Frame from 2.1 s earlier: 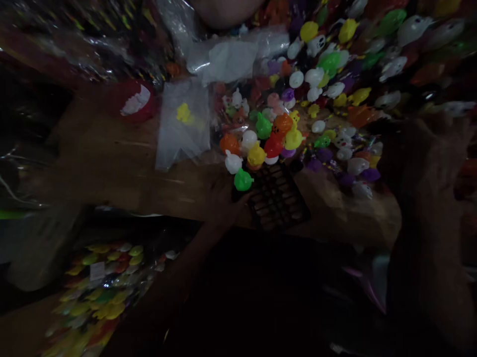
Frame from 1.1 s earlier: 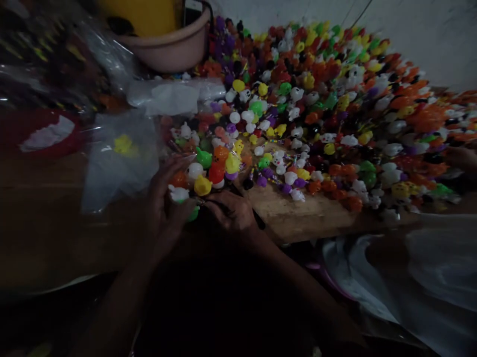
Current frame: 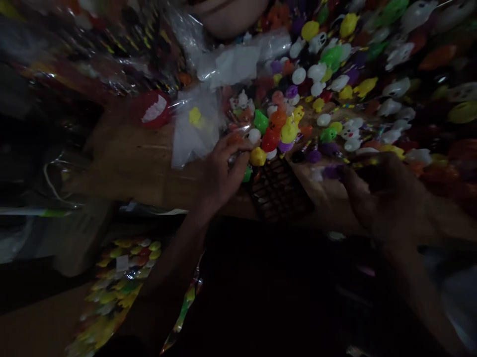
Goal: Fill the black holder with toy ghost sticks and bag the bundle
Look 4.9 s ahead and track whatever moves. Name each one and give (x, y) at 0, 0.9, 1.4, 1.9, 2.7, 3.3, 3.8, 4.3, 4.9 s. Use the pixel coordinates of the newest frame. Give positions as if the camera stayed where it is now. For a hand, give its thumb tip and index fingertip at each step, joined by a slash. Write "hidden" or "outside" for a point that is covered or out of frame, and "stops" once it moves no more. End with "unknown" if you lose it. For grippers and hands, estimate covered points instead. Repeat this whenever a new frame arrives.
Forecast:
white figure stick with purple collar: (325, 173) (284, 164) (267, 166) stops
left hand: (246, 154)/(254, 151) (251, 153)/(257, 143) (249, 152)/(254, 144) (279, 165)/(271, 142) (271, 162)/(270, 144) (272, 164)/(270, 143) (273, 168)/(270, 137) (264, 86)/(271, 73) (278, 77)/(281, 76)
right hand: (340, 168)/(345, 164) (269, 178)/(267, 177) (266, 179)/(264, 183) (356, 148)/(344, 144) (367, 106)/(359, 111) (358, 103)/(356, 107) (394, 122)/(400, 113) (370, 136)/(371, 140) (366, 164)/(352, 162)

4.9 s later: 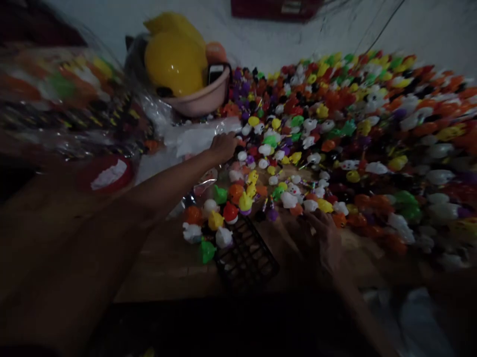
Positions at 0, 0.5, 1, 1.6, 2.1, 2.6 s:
white ghost stick with orange collar: (290, 201) (294, 212) (293, 206) (291, 218) (270, 239) (263, 214)
left hand: (231, 146)/(234, 144) (242, 129)/(241, 127) (283, 129)/(275, 130) (178, 238)/(175, 236) (212, 305)/(219, 296) (217, 297)/(227, 274)
right hand: (303, 217)/(295, 213) (304, 233)/(298, 229) (301, 231)/(296, 223) (296, 243)/(289, 236) (258, 258)/(258, 252) (244, 229)/(246, 226)

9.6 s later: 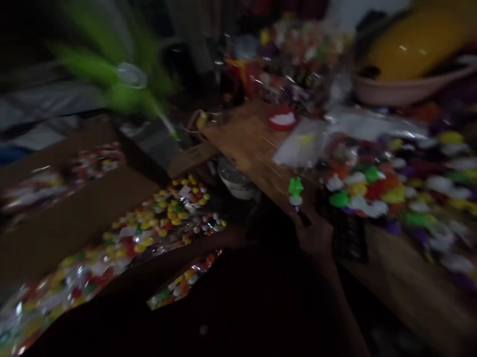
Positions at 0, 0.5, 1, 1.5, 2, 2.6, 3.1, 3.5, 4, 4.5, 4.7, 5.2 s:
green figure stick with white collar: (296, 190) (329, 226) (410, 268) (443, 259) (409, 222) (388, 217) (406, 211) stops
right hand: (293, 211)/(294, 208) (324, 242)/(322, 244) (365, 267)/(355, 262) (385, 251)/(380, 247) (370, 222)/(363, 219) (361, 222)/(356, 222) (434, 265)/(422, 254) (407, 232)/(397, 220) outside unknown

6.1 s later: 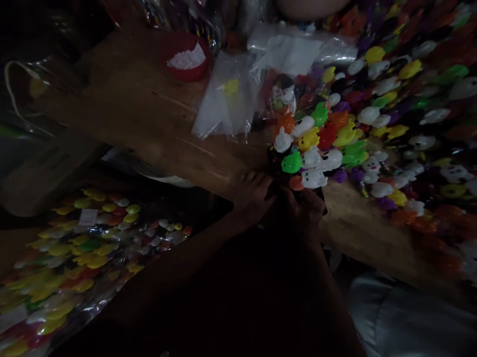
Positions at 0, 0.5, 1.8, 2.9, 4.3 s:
white cat stick with orange collar: (312, 179) (300, 183) (295, 188) stops
left hand: (274, 191)/(273, 182) (273, 189)/(278, 183) (279, 192)/(282, 192) (328, 168)/(338, 154) unknown
right hand: (285, 187)/(286, 195) (282, 187)/(282, 196) (306, 210)/(323, 192) (365, 207)/(362, 196) (366, 159)/(360, 156)

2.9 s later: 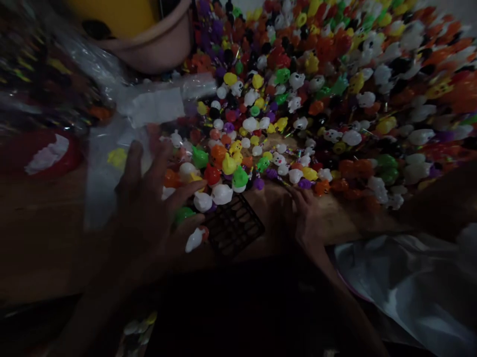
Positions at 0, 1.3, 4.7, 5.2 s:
right hand: (287, 197)/(282, 187) (274, 152)/(270, 152) unknown

